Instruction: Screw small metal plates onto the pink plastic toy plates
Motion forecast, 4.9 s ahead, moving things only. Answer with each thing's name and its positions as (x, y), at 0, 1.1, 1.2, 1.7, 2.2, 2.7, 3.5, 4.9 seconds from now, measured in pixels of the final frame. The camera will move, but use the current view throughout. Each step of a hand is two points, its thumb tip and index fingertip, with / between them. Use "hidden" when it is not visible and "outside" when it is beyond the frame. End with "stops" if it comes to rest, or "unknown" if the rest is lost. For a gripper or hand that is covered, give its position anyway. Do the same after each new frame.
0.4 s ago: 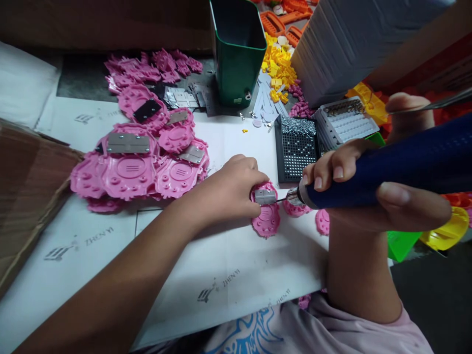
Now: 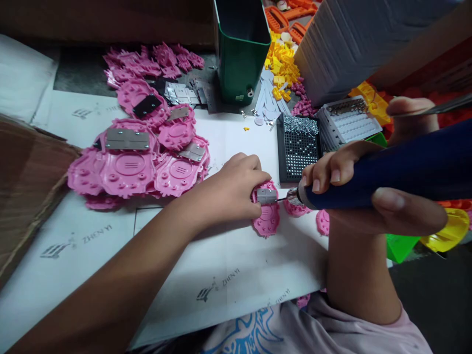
blue electric screwdriver: (395, 171) (419, 181) (449, 175) outside (467, 133) (419, 181) (358, 187) hidden
left hand: (255, 204)/(264, 195) (267, 204)/(267, 189) (267, 205)/(273, 187) (266, 206)/(275, 188) (271, 210)/(275, 184) (270, 206)/(274, 187) (266, 202)/(275, 188) (264, 212)/(262, 213)
right hand: (386, 201)/(433, 120) (398, 222)/(414, 120) unknown

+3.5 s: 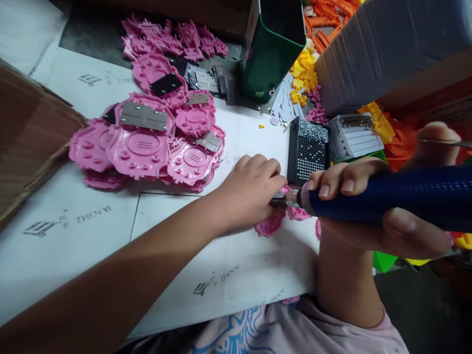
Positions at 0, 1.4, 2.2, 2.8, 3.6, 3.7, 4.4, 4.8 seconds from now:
blue electric screwdriver: (395, 197) hidden hidden (422, 203) (435, 202) outside outside outside
pink toy plate with metal cover: (273, 212) (273, 210) (271, 210) (270, 210) (269, 210) (266, 209) (270, 203) (272, 201)
left hand: (271, 201)/(280, 189) (269, 211)/(267, 212) (270, 208)/(276, 203) (269, 199)/(279, 191) (267, 202)/(280, 189) (267, 202)/(286, 185) (267, 215)/(277, 195) (269, 212)/(281, 192)

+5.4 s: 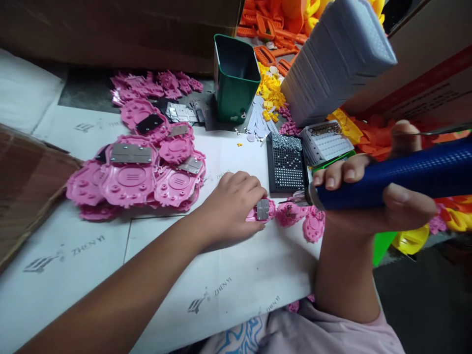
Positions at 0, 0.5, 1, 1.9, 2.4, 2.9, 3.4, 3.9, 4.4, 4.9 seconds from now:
blue electric screwdriver: (398, 178) (370, 179) (363, 189) (393, 185) outside (455, 150) (449, 152) (457, 140) (455, 138) (466, 137)
pink toy plate with metal cover: (260, 211) (259, 211) (259, 212) (259, 210) (262, 211) (239, 188) (232, 189) (225, 191) stops
left hand: (263, 223)/(263, 203) (263, 223)/(263, 202) (265, 219)/(263, 203) (264, 221)/(262, 201) (262, 218)/(257, 197) (241, 192)/(232, 179) (236, 169)/(228, 153) (206, 125)/(202, 109) (242, 136)/(234, 129) (285, 207)/(284, 204)
right hand: (383, 186)/(415, 130) (343, 193)/(372, 140) (334, 207)/(348, 182) (367, 192)/(393, 157) (375, 175)/(388, 142) (380, 167)/(391, 133) (381, 168)/(385, 145) (386, 163)/(385, 142) (389, 160)/(386, 136) (394, 158)/(399, 126)

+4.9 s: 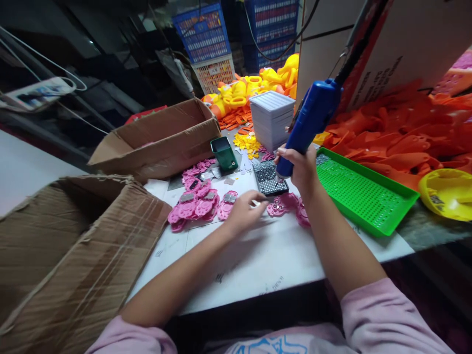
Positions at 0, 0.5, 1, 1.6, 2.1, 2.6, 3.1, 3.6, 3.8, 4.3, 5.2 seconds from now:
blue electric screwdriver: (310, 124) (311, 122) (314, 118) (304, 131) (301, 134) (299, 136) (300, 133) (314, 114) (307, 119) (301, 129) (263, 163)
pink toy plate: (280, 206) (264, 221) (267, 223) (266, 232) (267, 231) (267, 231) (266, 232) (271, 227) (269, 223) stops
small grey metal plate: (256, 204) (250, 219) (256, 222) (256, 228) (258, 225) (257, 225) (257, 224) (261, 223) stops
left hand: (265, 203)/(268, 202) (247, 218)/(252, 219) (259, 227)/(257, 222) (252, 232)/(260, 230) (253, 233)/(256, 232) (257, 234)/(258, 231) (255, 231)/(259, 232) (260, 230)/(264, 229) stops
right hand: (280, 150)/(287, 134) (280, 150)/(289, 145) (281, 151)/(289, 148) (278, 151)/(287, 149) (277, 149)/(289, 149) (278, 152)/(289, 148) (279, 151)/(288, 151) (287, 148)/(294, 147) (287, 149)/(290, 150) (284, 155)/(288, 150) (260, 158)/(262, 143)

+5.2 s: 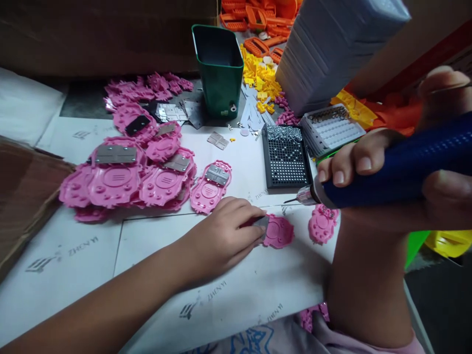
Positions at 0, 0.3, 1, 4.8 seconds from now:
blue electric screwdriver: (406, 165) (379, 175) (360, 185) hidden
pink toy plate: (275, 231) (275, 231) (275, 231) (261, 239)
left hand: (260, 236)/(264, 234) (260, 235)/(265, 234) (261, 236)/(264, 236) (253, 229)/(259, 225)

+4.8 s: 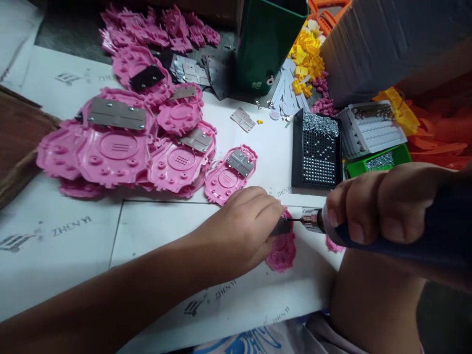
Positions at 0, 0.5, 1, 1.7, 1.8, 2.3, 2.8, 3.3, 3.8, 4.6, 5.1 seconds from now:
pink toy plate: (281, 242) (282, 243) (277, 243) (278, 234) (281, 233) (285, 229) (284, 221) stops
small grey metal plate: (282, 225) (285, 225) (282, 229) (288, 228) (291, 228) (292, 228) (291, 220) stops
left hand: (272, 229)/(279, 225) (275, 231)/(281, 220) (275, 233)/(289, 212) (273, 251)/(286, 216) (271, 245)/(288, 216) (279, 244)/(290, 230) (282, 234)/(289, 220) (280, 233)/(288, 223) stops

